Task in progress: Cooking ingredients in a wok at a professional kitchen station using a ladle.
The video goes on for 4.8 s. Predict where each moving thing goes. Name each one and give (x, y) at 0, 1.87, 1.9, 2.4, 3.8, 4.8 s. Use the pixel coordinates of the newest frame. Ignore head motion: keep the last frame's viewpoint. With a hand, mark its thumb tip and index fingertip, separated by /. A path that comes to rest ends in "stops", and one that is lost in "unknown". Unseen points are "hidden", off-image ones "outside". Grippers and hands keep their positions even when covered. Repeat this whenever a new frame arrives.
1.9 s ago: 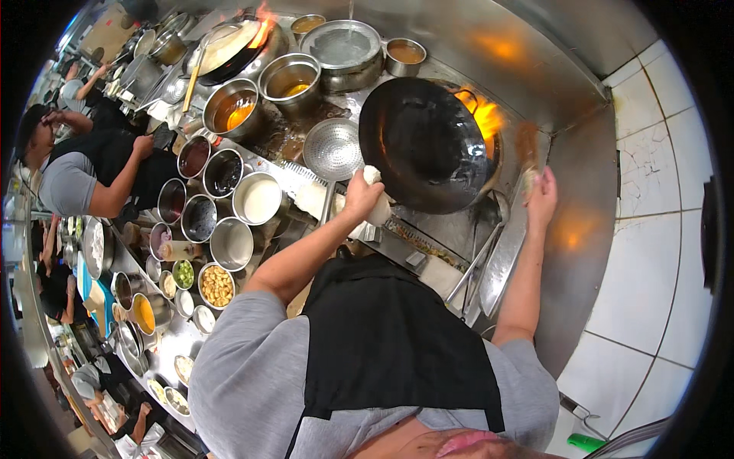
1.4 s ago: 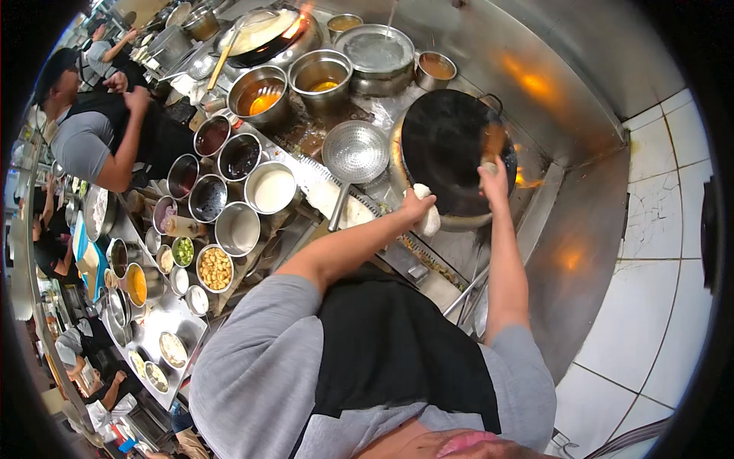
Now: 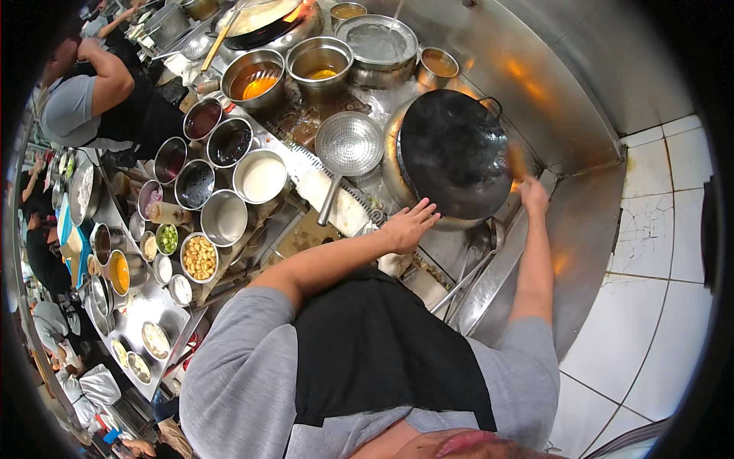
bamboo wok brush: (518, 168) (515, 179) (525, 170) (504, 168) (450, 259) (450, 259)
left hand: (415, 236)/(437, 213) (417, 238)/(440, 215) (417, 238)/(440, 216) (420, 236)/(443, 216) (344, 277)/(338, 253) (251, 284)/(235, 256)
right hand: (520, 187)/(526, 176) (507, 195)/(513, 187) (520, 188)/(529, 181) (489, 185)/(501, 176) (396, 230)/(401, 213) (245, 285)/(228, 273)

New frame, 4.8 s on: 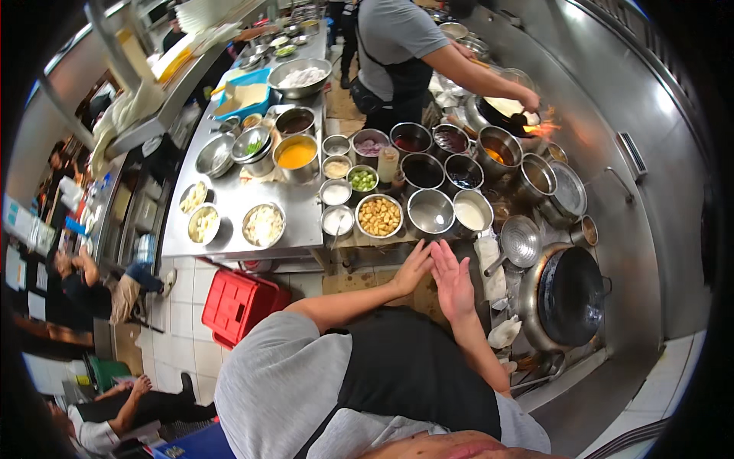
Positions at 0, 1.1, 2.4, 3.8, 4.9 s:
long steel ladle: (537, 381) (519, 386) (566, 270) (589, 204) (583, 234)
left hand: (437, 266)/(435, 240) (446, 296)/(446, 295) (419, 259)/(421, 257) (434, 237)/(433, 237) (408, 231)/(409, 230)
right hand: (470, 258)/(442, 243) (471, 391)/(489, 395) (538, 298)/(538, 292) (564, 223)/(565, 220) (560, 225)/(560, 226)

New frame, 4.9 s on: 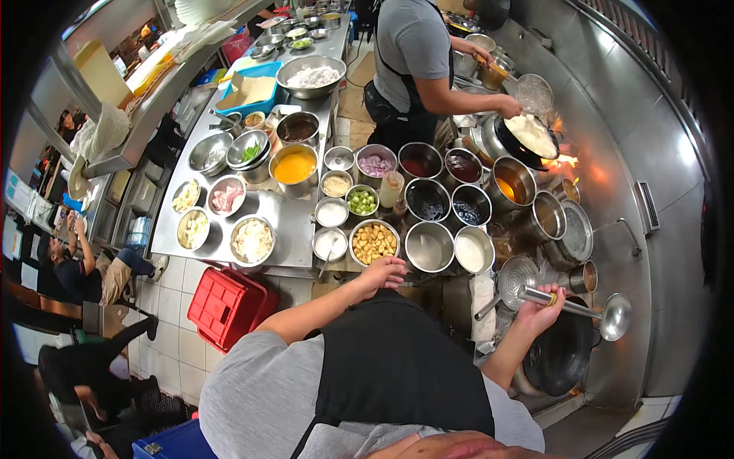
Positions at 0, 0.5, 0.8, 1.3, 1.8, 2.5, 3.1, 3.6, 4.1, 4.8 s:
long steel ladle: (583, 311) (557, 333) (555, 316) (557, 286) (553, 366) (582, 343) (559, 255) (553, 233) (556, 232) (578, 343)
left hand: (402, 267)/(404, 265) (391, 277)/(395, 276) (383, 278)/(387, 277) (379, 278)/(383, 277) (408, 299)/(411, 298) (439, 316)/(439, 314) (463, 284)/(463, 283) (464, 262)/(465, 263) (462, 263)/(463, 264) (480, 286)/(480, 287)
right hand: (562, 288)/(561, 288) (533, 314)/(533, 313) (530, 301)/(527, 301) (526, 285)/(531, 282) (531, 348)/(534, 350) (541, 358)/(541, 355) (551, 278)/(554, 269) (552, 242)/(553, 245) (568, 245)/(565, 246) (569, 361)/(567, 362)

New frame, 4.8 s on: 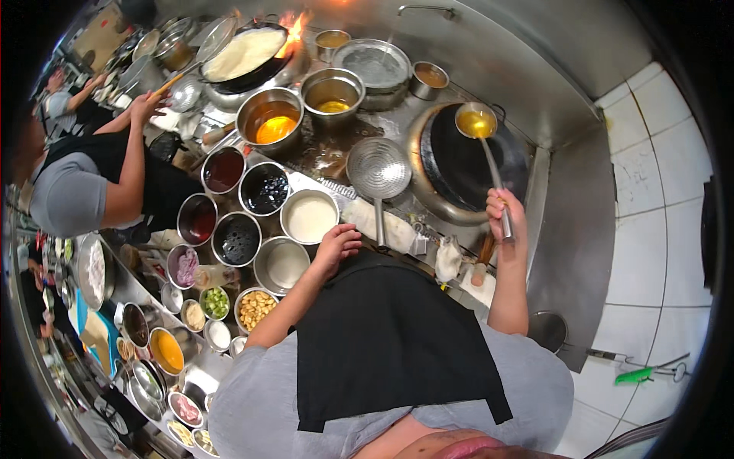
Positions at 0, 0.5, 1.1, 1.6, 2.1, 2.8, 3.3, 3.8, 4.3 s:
long steel ladle: (491, 166) (514, 192) (364, 107) (345, 104) (367, 101) (503, 194) (447, 123) (346, 108) (344, 100)
left hand: (352, 232)/(354, 227) (367, 232)/(368, 226) (342, 229)/(345, 224) (321, 234)/(325, 228) (331, 233)/(334, 229) (367, 233)/(370, 229) (362, 238)/(364, 233) (315, 241)/(318, 236) (311, 240)/(313, 234)
right hand: (501, 191)/(499, 194) (498, 238)/(513, 217) (378, 127)/(376, 120) (348, 100)/(353, 103) (399, 106)/(391, 110) (499, 225)/(499, 212) (456, 178)/(457, 151) (349, 111)/(352, 114) (352, 89)/(361, 93)

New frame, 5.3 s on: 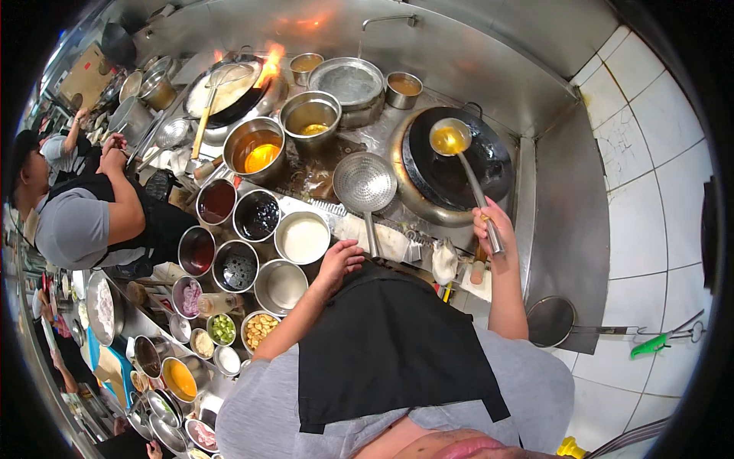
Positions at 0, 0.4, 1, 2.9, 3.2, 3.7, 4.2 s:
white bunched cloth: (444, 262) (444, 262) (444, 262) (444, 262) (443, 262) (423, 243) (318, 172)
long steel ladle: (470, 177) (479, 174) (302, 144) (515, 213) (520, 232) (521, 224) (516, 216)
left hand: (353, 247)/(357, 242) (354, 247)/(356, 242) (333, 249)/(335, 243) (401, 256)/(402, 252) (445, 268)/(429, 245) (412, 233)/(421, 230) (307, 154)/(312, 159)
right hand: (486, 209)/(481, 198) (470, 228)/(483, 201) (335, 177)/(328, 165) (504, 257)/(516, 241) (513, 284)/(524, 263) (521, 276)/(527, 254) (511, 267)/(520, 245)

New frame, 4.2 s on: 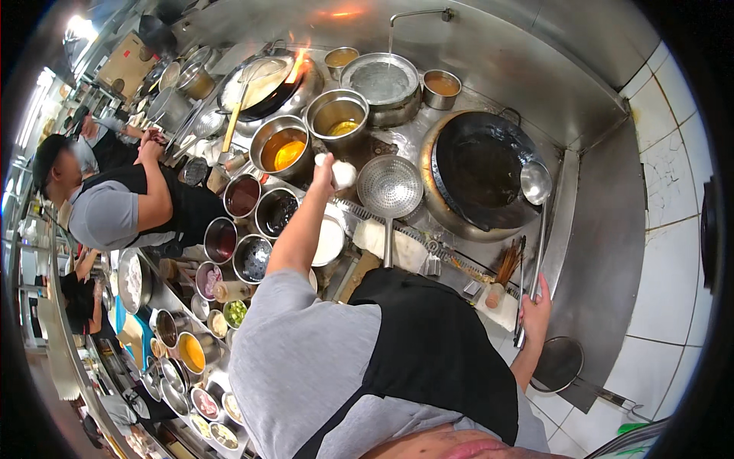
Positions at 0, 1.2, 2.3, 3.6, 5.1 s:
white bunched cloth: (339, 173) (334, 110) (449, 83) (474, 90) (479, 94)
long steel ladle: (540, 241) (523, 249) (519, 249) (509, 250) (496, 251)
steel oil pot: (337, 118) (372, 119) (440, 115) (446, 121) (446, 122)
left hand: (330, 154)/(336, 159) (340, 120)/(330, 106) (438, 84)/(450, 72) (468, 97)/(474, 92) (475, 106)/(482, 102)
right hand: (526, 298)/(541, 274) (506, 316)/(524, 292) (495, 330)/(511, 306) (485, 330)/(504, 307) (478, 331)/(496, 309)

